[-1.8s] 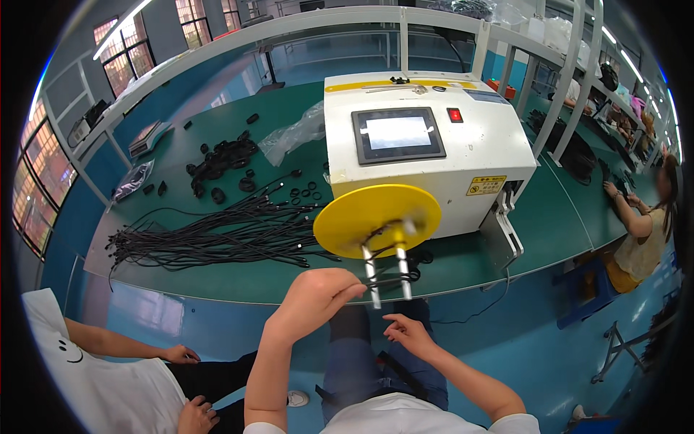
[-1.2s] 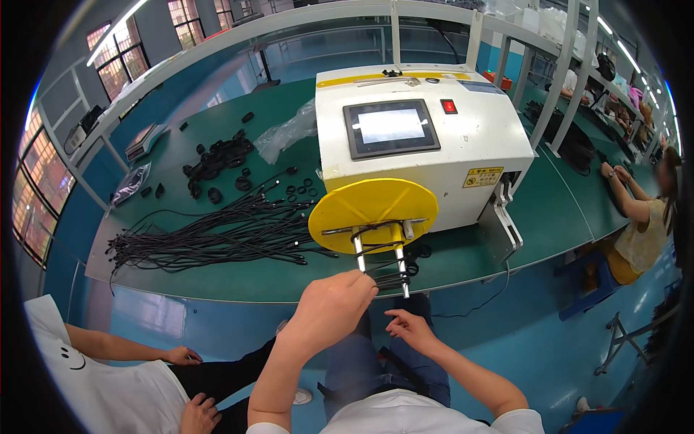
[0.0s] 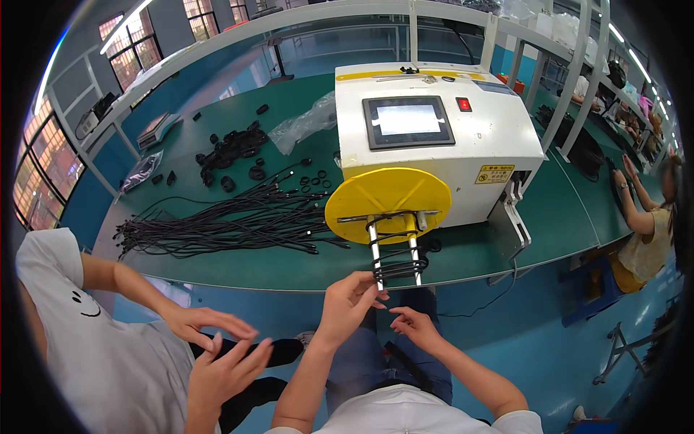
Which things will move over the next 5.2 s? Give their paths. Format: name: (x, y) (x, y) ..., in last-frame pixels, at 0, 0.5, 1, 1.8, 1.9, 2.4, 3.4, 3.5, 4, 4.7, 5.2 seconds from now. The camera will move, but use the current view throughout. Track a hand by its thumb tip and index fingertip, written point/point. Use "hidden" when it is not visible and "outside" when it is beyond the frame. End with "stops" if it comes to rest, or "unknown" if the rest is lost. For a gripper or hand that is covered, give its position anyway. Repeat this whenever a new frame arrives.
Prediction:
black cable: (396, 265) (397, 265) (396, 267) (408, 261) (407, 261) (391, 266) (393, 261) (393, 259) (391, 272) (399, 239) (395, 258)
left hand: (375, 287)/(381, 278) (380, 273)/(368, 254) (379, 269)/(366, 243) (387, 255)/(398, 212) (386, 255)/(398, 212) (380, 293)/(371, 269) (366, 284)/(360, 265) (367, 284)/(365, 269) (396, 343)/(400, 333) (331, 304)/(339, 305) (407, 341)/(402, 341)

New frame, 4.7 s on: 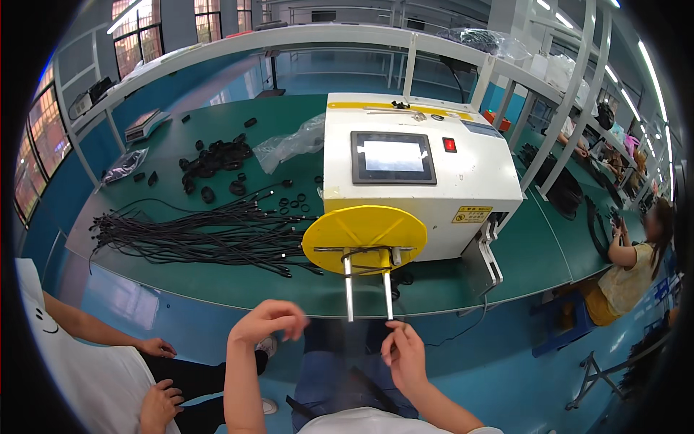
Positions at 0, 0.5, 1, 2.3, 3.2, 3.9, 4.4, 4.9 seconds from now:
black cable: (374, 271) (369, 290) (311, 306) (215, 271) (223, 294) (241, 313) (255, 296) (258, 300)
left hand: (303, 328)/(311, 330) (377, 370)/(373, 370) (295, 332)/(301, 331) (209, 270)/(209, 281) (212, 293)/(212, 300) (233, 315)/(235, 319) (251, 298)/(258, 302) (251, 302)/(256, 309)
right hand: (380, 336)/(371, 335) (382, 348)/(370, 337) (307, 317)/(302, 318) (392, 323)/(386, 323) unknown

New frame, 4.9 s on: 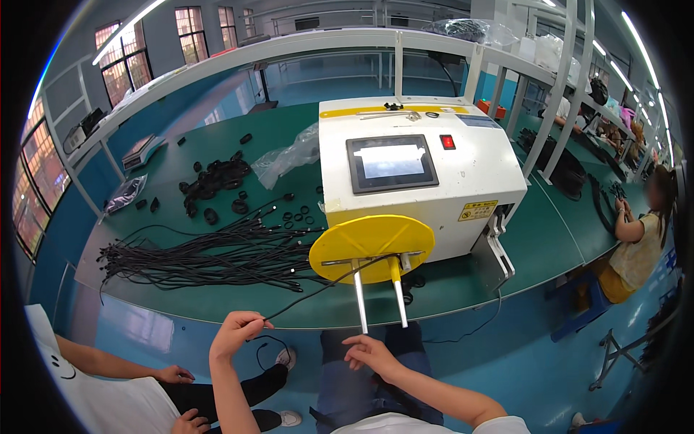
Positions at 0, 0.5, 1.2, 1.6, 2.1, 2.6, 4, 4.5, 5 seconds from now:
black cable: (269, 319) (304, 307) (383, 306) (390, 302) (383, 305) (383, 305) (381, 310) stops
left hand: (262, 321)/(268, 328) (292, 309)/(297, 317) (370, 328)/(363, 328) (366, 337)/(364, 335) (344, 335)/(349, 328) (356, 335)/(352, 332) (349, 333)/(331, 333) (344, 289)/(341, 284) (327, 370)/(336, 354)
right hand: (350, 352)/(343, 344) (353, 355)/(346, 346) (358, 357)/(350, 346) (360, 356)/(352, 346) (357, 358)/(349, 351) (355, 357)/(347, 348) (361, 363)/(353, 356) (380, 320)/(376, 325) (390, 320)/(387, 324)

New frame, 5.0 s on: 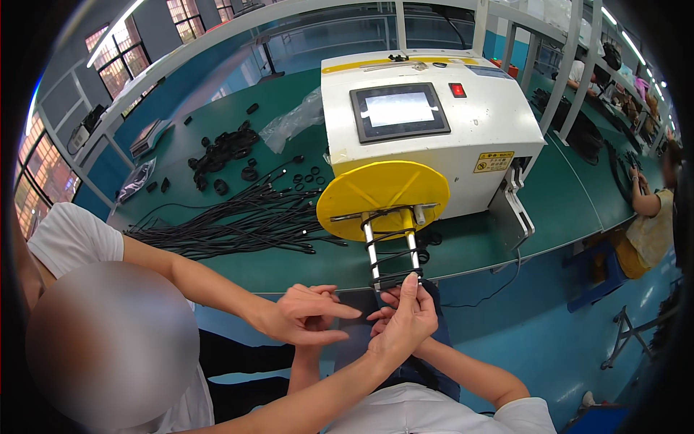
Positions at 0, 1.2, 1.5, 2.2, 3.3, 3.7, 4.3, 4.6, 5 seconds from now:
left hand: (339, 334)/(348, 316) (362, 290)/(358, 279) (346, 294)/(344, 290) (325, 302)/(327, 301) (319, 298)/(322, 295) (305, 309)/(313, 308) (292, 324)/(301, 320) (307, 333)/(312, 329) (331, 325)/(329, 320)
right hand: (406, 279)/(403, 283) (406, 277)/(406, 285) (411, 278)/(410, 287) (409, 305)/(402, 294) (425, 291)/(421, 274) stops

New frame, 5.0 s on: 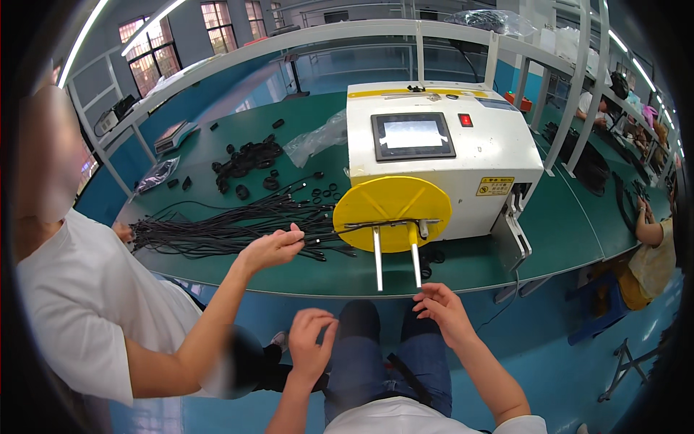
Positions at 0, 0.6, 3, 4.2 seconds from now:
black cable: (255, 244) (255, 244) (310, 248) (401, 250)
left hand: (334, 325)/(332, 320) (315, 245)/(316, 232) (305, 259)/(304, 259) (379, 283)/(378, 279)

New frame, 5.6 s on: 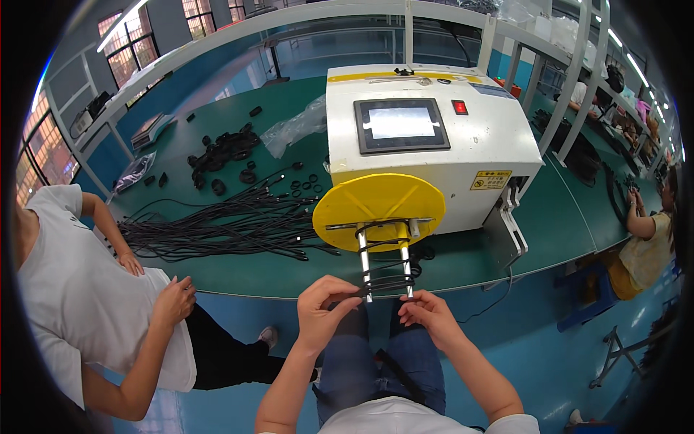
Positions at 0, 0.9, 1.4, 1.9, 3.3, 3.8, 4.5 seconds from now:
black cable: (386, 271) (388, 275) (384, 264) (381, 245) (407, 238) stops
left hand: (359, 300)/(356, 288) (326, 298)/(325, 294) (360, 280)/(379, 284) (336, 311)/(339, 313) (393, 284)/(403, 281) (353, 363)/(355, 359) (258, 352)/(227, 342)

